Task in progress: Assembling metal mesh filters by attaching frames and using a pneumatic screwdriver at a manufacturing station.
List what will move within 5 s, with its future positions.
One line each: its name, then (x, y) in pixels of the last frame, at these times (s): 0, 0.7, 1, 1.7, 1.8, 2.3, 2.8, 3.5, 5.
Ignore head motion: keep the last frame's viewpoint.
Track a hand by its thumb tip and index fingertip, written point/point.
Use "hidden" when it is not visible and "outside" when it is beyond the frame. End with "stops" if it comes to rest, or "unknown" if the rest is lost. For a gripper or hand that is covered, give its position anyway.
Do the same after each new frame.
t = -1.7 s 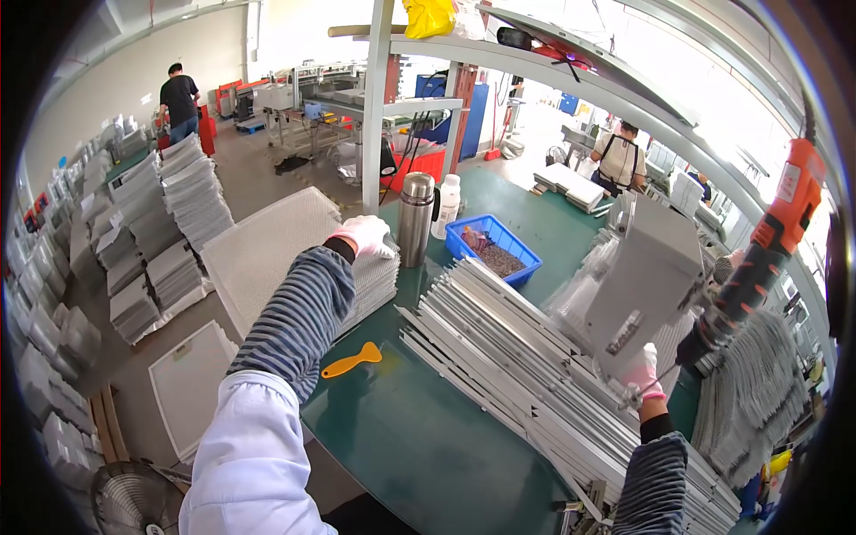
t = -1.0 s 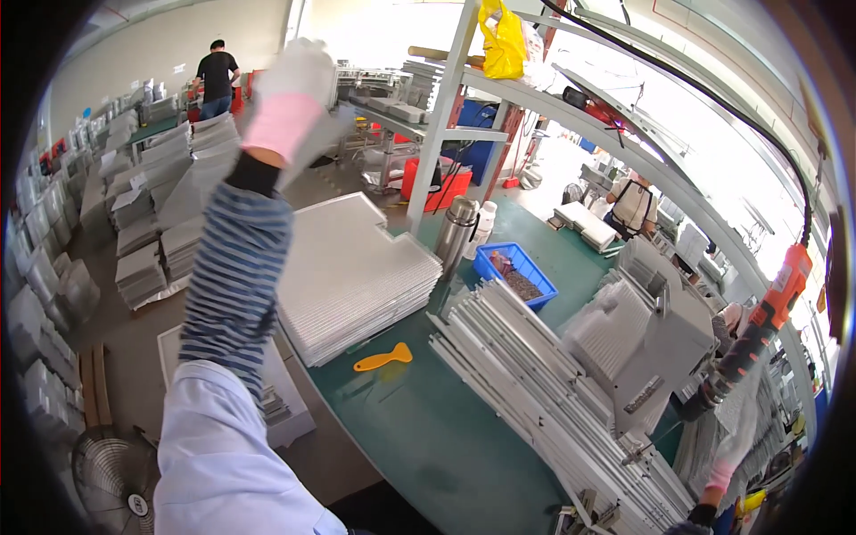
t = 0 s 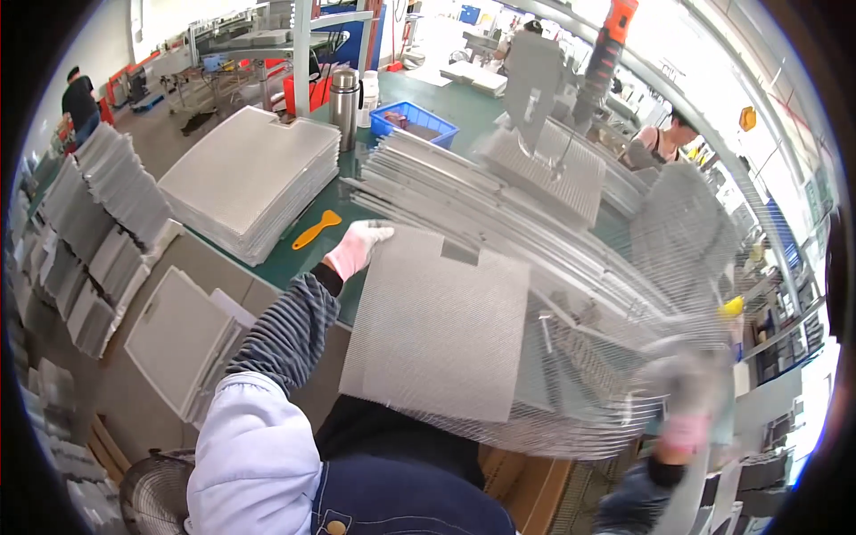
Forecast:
notched metal mesh sheet: (602, 348) (443, 328) (447, 332) (430, 326) (430, 326) (435, 331) (445, 329) hidden hidden
notched metal mesh sheet: hidden (682, 495) (682, 495) (682, 495) (682, 495) (685, 499) (613, 458) (441, 340) (433, 389)
left hand: (392, 228)/(395, 223) (400, 223)/(416, 226) (397, 233)/(405, 226) (385, 223)/(395, 217) (385, 221)/(396, 217) (391, 227)/(401, 222) (398, 222)/(408, 220) (411, 235)/(422, 229) (391, 287)/(404, 269)
right hand: (682, 373)/(673, 343) (519, 342)/(514, 328) (508, 337)/(503, 327) (661, 523)/(677, 515) (666, 522)/(681, 515) (671, 515)/(686, 505) unknown

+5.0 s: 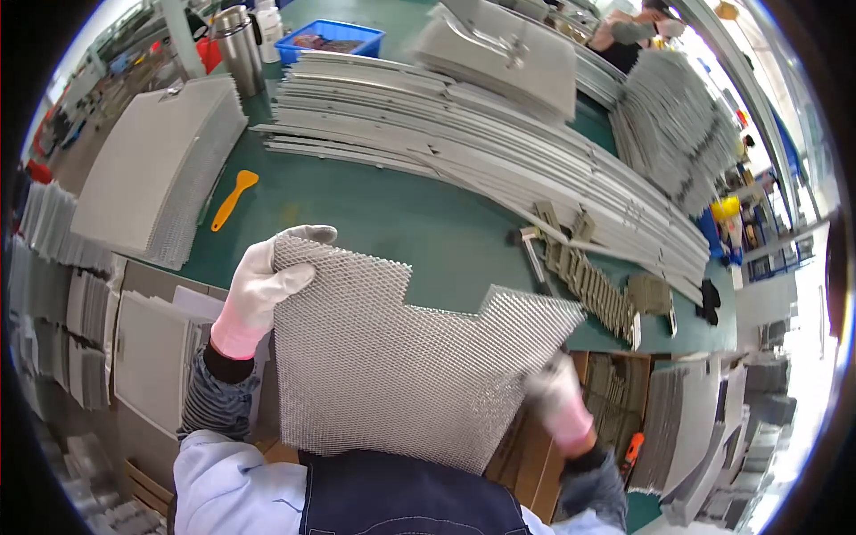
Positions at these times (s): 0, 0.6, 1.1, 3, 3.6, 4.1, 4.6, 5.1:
notched metal mesh sheet: (401, 368) (408, 376) (411, 349) (391, 363) (397, 355) (395, 360) (391, 339) (394, 329)
olive plastic latch: hidden (665, 296) (643, 286) (419, 265) (401, 268) (389, 251) (421, 256) (437, 257)
aluminum frame strip: (535, 221) (535, 221) (535, 221) (535, 221) (535, 221) (535, 221) (535, 221) (516, 201)
left hand: (307, 268)/(324, 233) (412, 305)/(411, 291) (423, 287)/(418, 279) (393, 266)/(401, 255) (383, 206)/(398, 170) (373, 291)/(375, 237) (301, 228)/(311, 235) (323, 224)/(333, 198)
right hand: (519, 378)/(510, 360) (493, 314)/(486, 303) (636, 286)/(648, 278) (428, 305)/(428, 272) (426, 299)/(431, 266) (401, 282)/(413, 243) (511, 218)/(502, 212) (673, 244)/(672, 233)

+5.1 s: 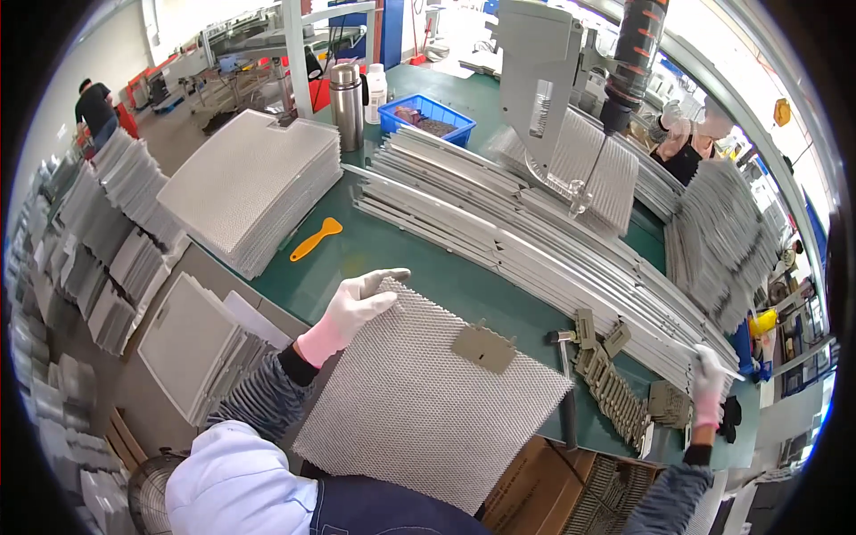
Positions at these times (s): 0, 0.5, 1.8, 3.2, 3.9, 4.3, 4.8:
notched metal mesh sheet: (428, 399) (432, 424) (424, 433) (437, 456) (417, 429) (422, 416) (436, 413)
olive plastic latch: (484, 348) (517, 387) (459, 393) (431, 414) (492, 416) (519, 384) (533, 365)
aluminum frame strip: (562, 305) (319, 266) (454, 357) (433, 378) (435, 338) (481, 309) (496, 289)
left hand: (391, 295)/(404, 274) (390, 328)/(411, 292) (300, 293)/(323, 276) (287, 283)/(308, 264) (323, 274)/(356, 265) (371, 283)/(371, 245) (358, 395)/(362, 391)
right hand: (697, 358)/(698, 347) (579, 366)/(569, 342) (578, 449)/(564, 400) (576, 473)/(567, 459) (515, 457)/(524, 352) (528, 388)/(531, 341) (542, 360)/(547, 328)

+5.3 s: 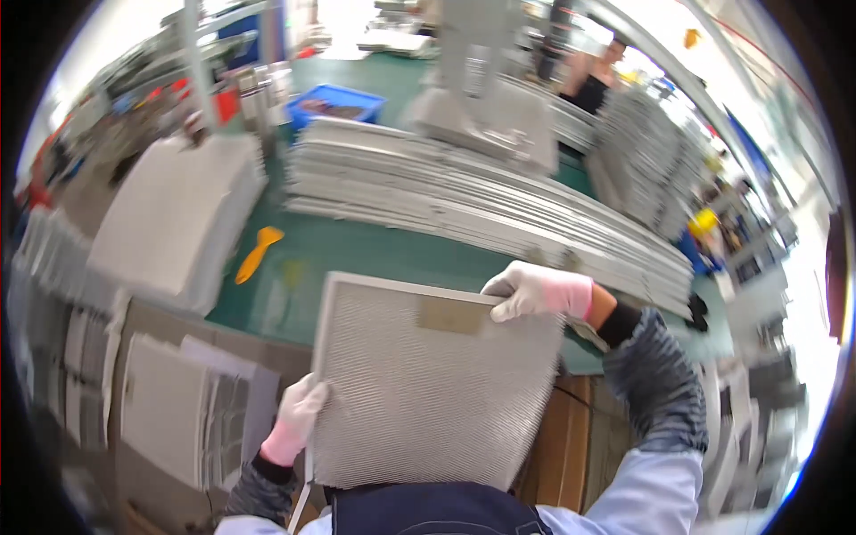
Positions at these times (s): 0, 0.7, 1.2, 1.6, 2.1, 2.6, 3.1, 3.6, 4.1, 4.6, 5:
notched metal mesh sheet: (431, 388) (425, 395) (385, 317) (239, 101) (418, 353) (430, 391) (443, 342) (430, 225) (481, 252) (427, 365) (430, 389)
olive plastic latch: (451, 316) (431, 314) (397, 218) (376, 253) (343, 315) (303, 396) (359, 311) (384, 318) (427, 331) hidden hidden
aluminum frame strip: (415, 288) (437, 299) (398, 193) (471, 13) (418, 250) (507, 307) (486, 259) (427, 195) (513, 124) (398, 149) (469, 252)
left hand: (324, 386)/(337, 379) (327, 369)/(340, 369) (259, 404)/(262, 402) (129, 289)/(147, 267) (321, 393)/(330, 343) (486, 325)/(468, 302) (380, 434)/(418, 390) (331, 255)/(323, 228) (416, 249)/(402, 192) (316, 291)/(300, 249) (344, 324)/(390, 264)
right hand: (493, 313)/(482, 304) (504, 415)/(488, 411) (473, 416)/(466, 414) (445, 202)/(439, 201) (548, 316)/(522, 313) (541, 329)/(525, 307) (561, 315)/(557, 313) (597, 225)/(586, 194) (609, 220)/(600, 211) (555, 275)/(547, 281) (621, 269)/(587, 222)

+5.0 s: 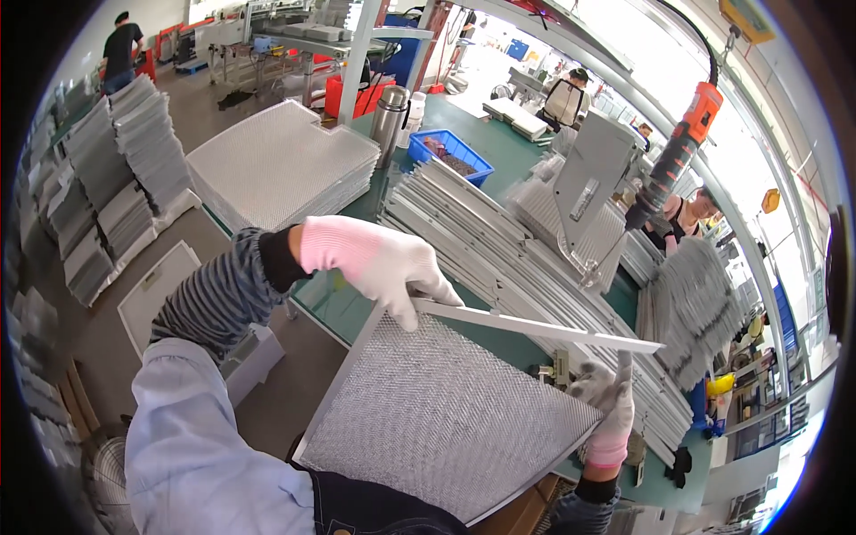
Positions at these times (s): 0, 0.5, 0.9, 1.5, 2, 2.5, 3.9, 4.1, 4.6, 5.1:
notched metal mesh sheet: (441, 415) (442, 415) (433, 406) (470, 415) (464, 420) (478, 417) (465, 417) (481, 417) (467, 406) (454, 395)
aluminum frame strip: (522, 325) (510, 234) (503, 230) (538, 229) (517, 340) (544, 351) (550, 380) (548, 369) (536, 354) (563, 359)
left hand: (408, 331)/(461, 307) (439, 258)/(452, 271) (405, 297)/(407, 306) (381, 314)/(437, 250) (379, 324)/(439, 305) (442, 331)/(482, 309) (507, 380)/(544, 376) (520, 371)/(544, 360) (508, 357)/(506, 348) (532, 367)/(528, 345)
right hand: (627, 386)/(617, 342) (620, 388)/(599, 387) (610, 396)/(592, 395) (621, 382)/(584, 372) (612, 373)/(574, 361) (616, 397)/(595, 372) (627, 372)/(600, 351) (607, 390)/(596, 373) (556, 400)/(600, 369) (603, 378)/(618, 360)

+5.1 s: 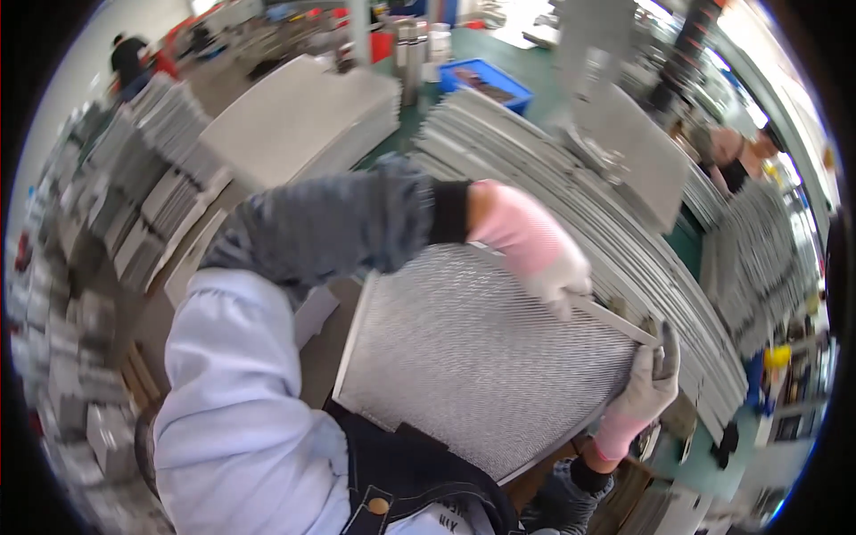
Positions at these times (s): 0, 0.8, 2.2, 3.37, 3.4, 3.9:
notched metal mesh sheet: (475, 354) (517, 375) (532, 364) (499, 361) (495, 359) (493, 349)
olive plastic latch: (423, 436) (440, 431) (432, 424) (422, 430) (419, 428) (429, 415)
aluminum frame strip: (602, 314) (608, 308) (633, 297) (570, 284) (557, 282) (544, 290)
left hand: (561, 325)/(560, 296) (363, 371)/(372, 360) (374, 363)/(385, 354) (414, 286)/(427, 228) (438, 248)/(448, 176) (418, 231)/(433, 207)
right hand: (649, 341)/(669, 319) (657, 402)/(657, 393) (672, 477)/(690, 456) (679, 440)/(691, 428) (676, 426)/(687, 414) (655, 400)/(669, 379)

